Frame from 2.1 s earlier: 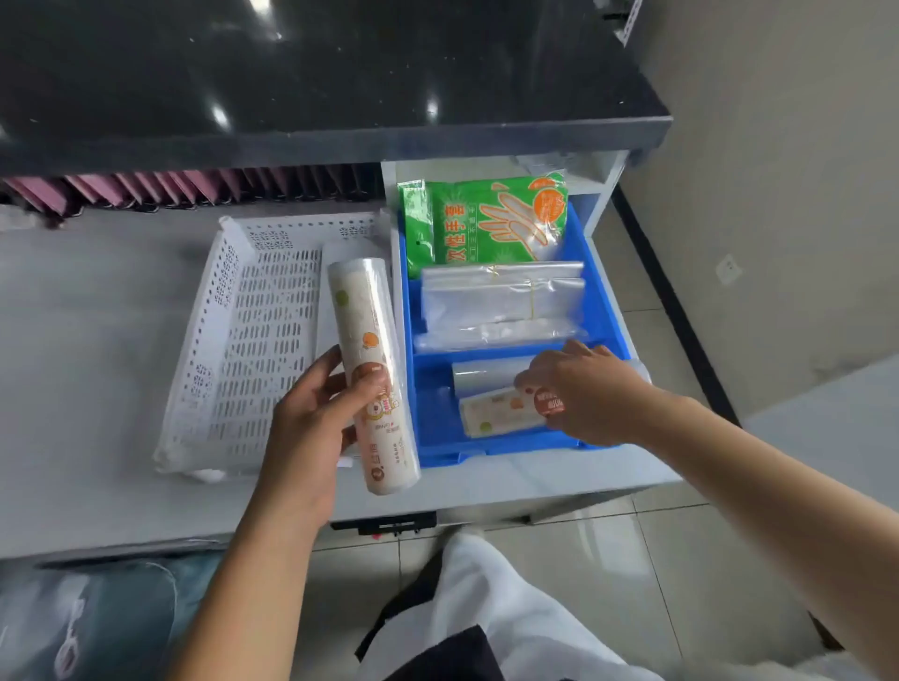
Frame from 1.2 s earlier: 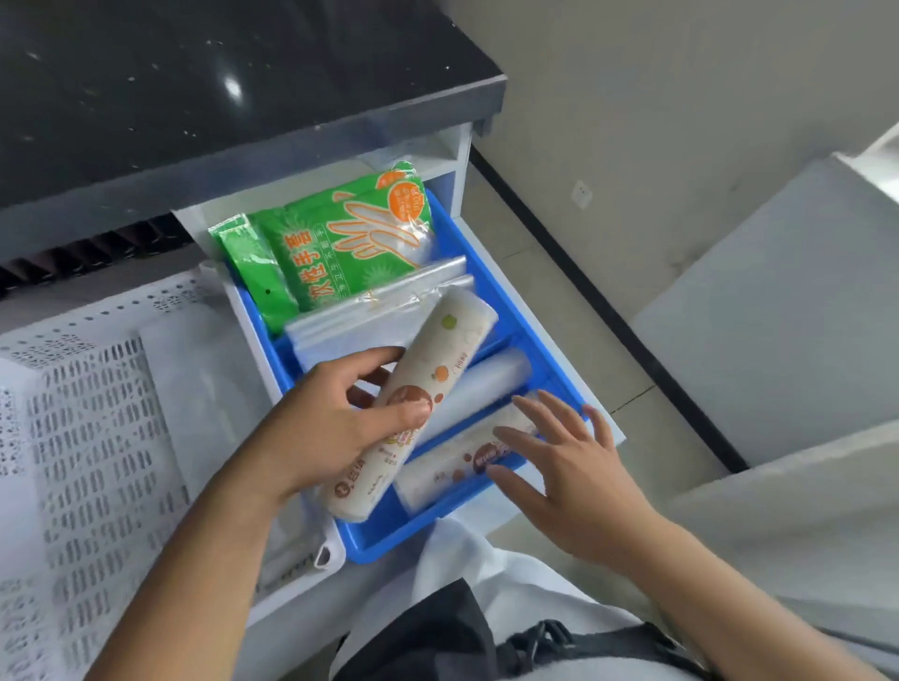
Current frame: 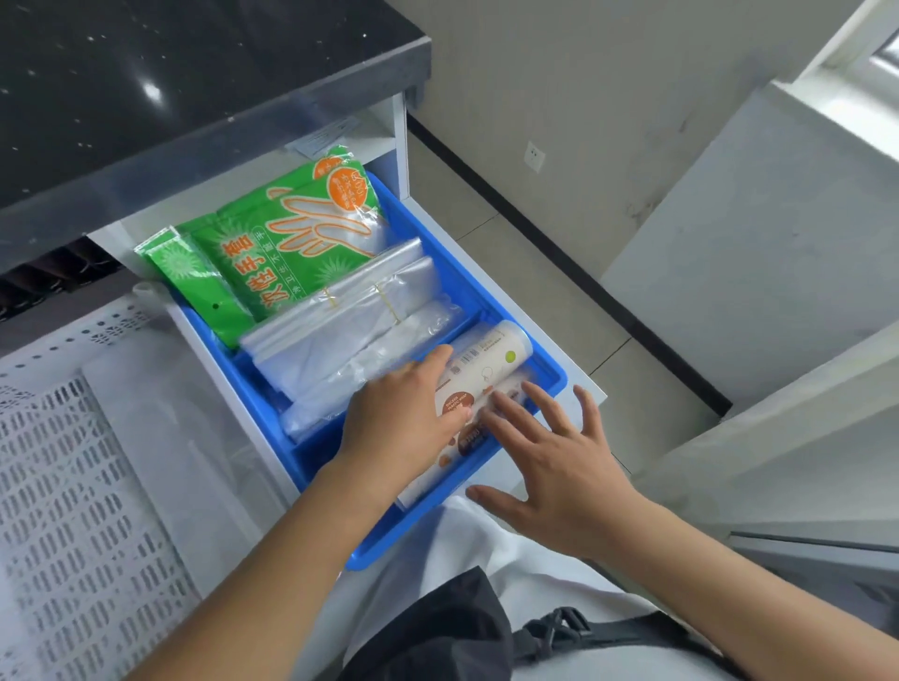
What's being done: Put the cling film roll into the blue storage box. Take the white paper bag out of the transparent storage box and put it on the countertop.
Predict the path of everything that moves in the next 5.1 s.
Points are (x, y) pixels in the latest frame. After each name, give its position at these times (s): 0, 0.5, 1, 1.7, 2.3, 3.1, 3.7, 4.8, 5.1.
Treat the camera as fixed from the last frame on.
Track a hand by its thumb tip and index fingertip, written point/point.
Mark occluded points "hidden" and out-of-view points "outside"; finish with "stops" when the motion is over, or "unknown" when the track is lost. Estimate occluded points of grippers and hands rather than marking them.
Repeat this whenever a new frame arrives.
printed cling film roll: (455, 403) (456, 396) (461, 404) (451, 522) stops
left hand: (469, 398)/(449, 340) (468, 399)/(455, 340) (478, 405)/(442, 332) outside outside outside outside outside outside
right hand: (465, 480)/(476, 406) (469, 475)/(476, 405) (507, 488)/(487, 418) outside outside outside outside outside outside

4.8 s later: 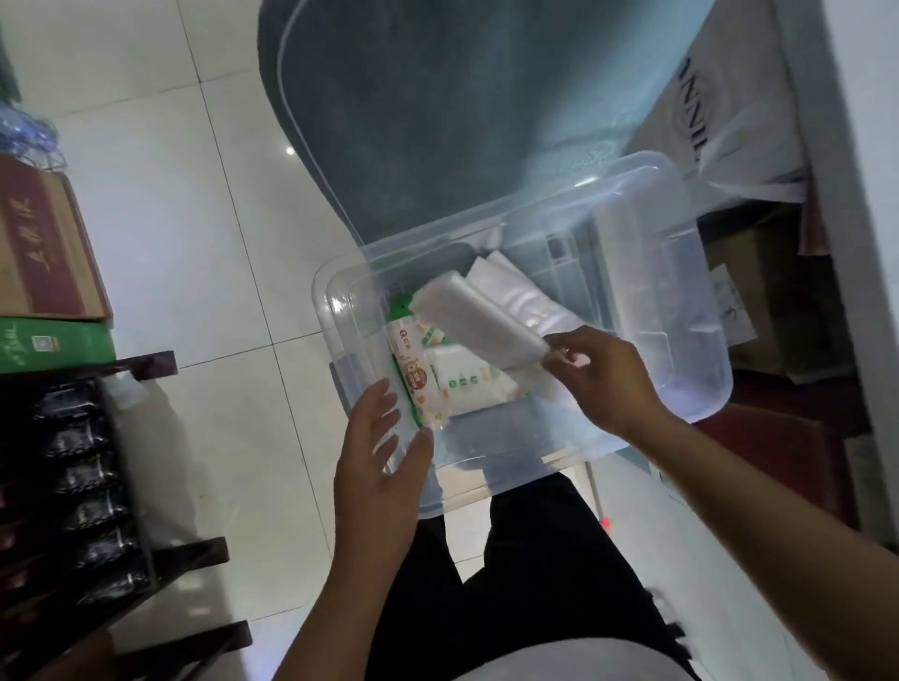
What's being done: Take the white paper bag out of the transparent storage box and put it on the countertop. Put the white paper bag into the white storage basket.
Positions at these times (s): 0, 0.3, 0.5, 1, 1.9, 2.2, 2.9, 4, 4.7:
banded bundle of white bags: (503, 334) (487, 376) (481, 369) (416, 425) (387, 446) (351, 433) (359, 527) outside outside
banded bundle of white bags: (534, 309) (534, 309) (534, 309) (534, 309) (536, 324) (543, 333) outside outside outside
left hand: (432, 430)/(403, 381) (471, 403)/(460, 354) (484, 402)/(476, 351) (421, 444)/(414, 426) (391, 466)/(381, 446) (339, 466)/(326, 435) (317, 612)/(330, 600) outside outside
right hand: (548, 358)/(538, 348) (529, 400)/(513, 379) (540, 394)/(522, 366) (534, 349)/(581, 300) (551, 321)/(539, 308) (572, 339)/(556, 321) outside outside outside

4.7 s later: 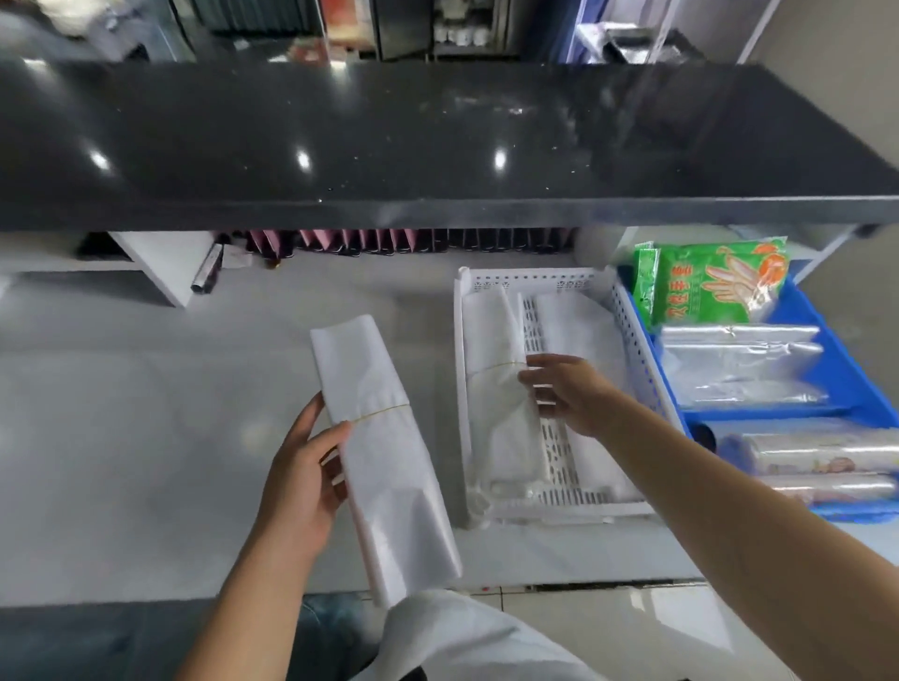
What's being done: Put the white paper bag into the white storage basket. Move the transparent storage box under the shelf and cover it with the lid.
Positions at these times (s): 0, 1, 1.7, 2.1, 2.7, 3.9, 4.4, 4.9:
banded bundle of white bags: (385, 449) (531, 396) (506, 388) (509, 387) (516, 385) hidden hidden hidden
banded bundle of white bags: (501, 390) (476, 316) hidden hidden hidden hidden hidden hidden
left hand: (353, 425)/(340, 385) (508, 359)/(498, 316) (477, 405)/(473, 370) (488, 428)/(464, 372) (481, 436)/(480, 371) outside outside outside
right hand: (518, 386)/(517, 368) (546, 388)/(538, 354) (513, 394)/(527, 349) (500, 427)/(496, 336) (502, 461)/(488, 346) outside outside outside

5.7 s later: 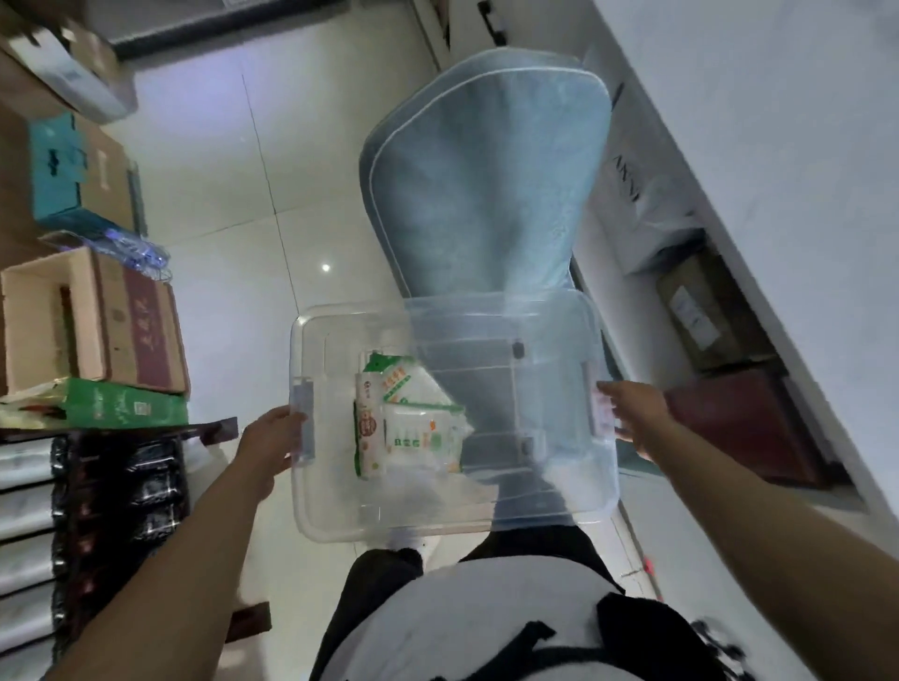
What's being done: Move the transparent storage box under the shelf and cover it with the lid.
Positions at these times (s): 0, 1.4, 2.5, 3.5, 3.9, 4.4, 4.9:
transparent storage box: (454, 416) outside outside outside outside outside outside
left hand: (303, 420)/(304, 415) outside outside outside outside outside outside
right hand: (593, 387)/(598, 395) outside unknown

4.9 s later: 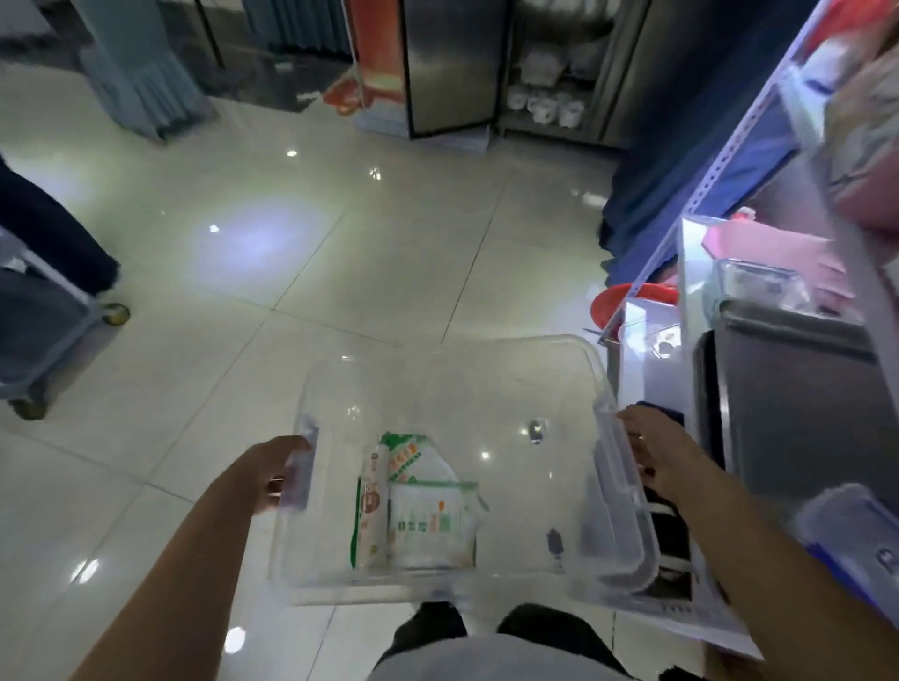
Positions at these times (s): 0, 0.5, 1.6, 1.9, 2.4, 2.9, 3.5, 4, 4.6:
transparent storage box: (464, 473) (527, 312) (538, 332) (547, 355) (547, 366) (545, 367) (538, 342) stops
transparent box lid: hidden hidden (670, 353) (670, 353) (670, 353) (674, 357) (635, 322) (623, 323) (552, 370)
left hand: (312, 446)/(306, 456) (453, 224)/(450, 229) (544, 270)/(550, 277) (557, 298)/(561, 304) (561, 310)/(567, 314) (614, 328)/(627, 329) (602, 290)/(606, 288) (604, 232)/(614, 220) (591, 301)/(607, 295)
right hand: (613, 413)/(612, 424) (654, 294)/(649, 310) (540, 366)/(547, 375) (541, 397)/(549, 405) (541, 413)/(548, 417) (543, 415)/(548, 424) (564, 380)/(583, 407) (592, 364)/(607, 369) (570, 404)/(580, 412)

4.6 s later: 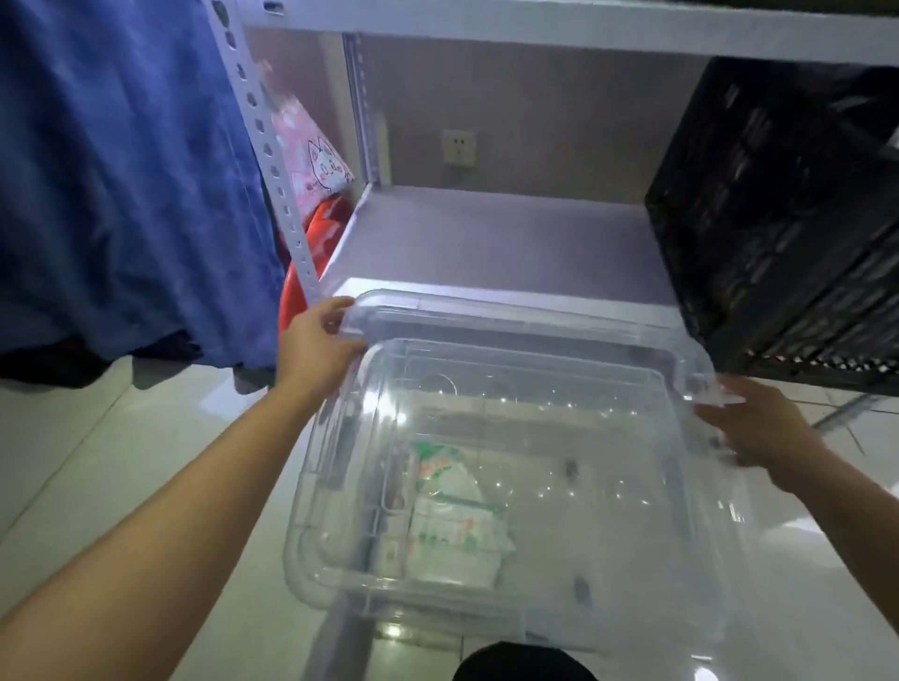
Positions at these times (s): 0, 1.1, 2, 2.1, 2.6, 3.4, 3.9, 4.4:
transparent box lid: (513, 470) (495, 480) (499, 469) (499, 469) (512, 474) (493, 475) (483, 475) (500, 470)
left hand: (368, 342)/(355, 301) (390, 359)/(391, 311) (344, 440)/(334, 430) (350, 442)/(333, 429) (346, 433)/(329, 420) (555, 487)/(555, 438) (556, 486)/(553, 439) (521, 467)/(518, 428)
right hand: (689, 403)/(698, 382) (555, 431)/(570, 380) (372, 447)/(389, 400) (373, 446)/(390, 400) (372, 443)/(390, 407) (672, 471)/(677, 477) (662, 475)/(685, 462) (658, 515)/(691, 473)

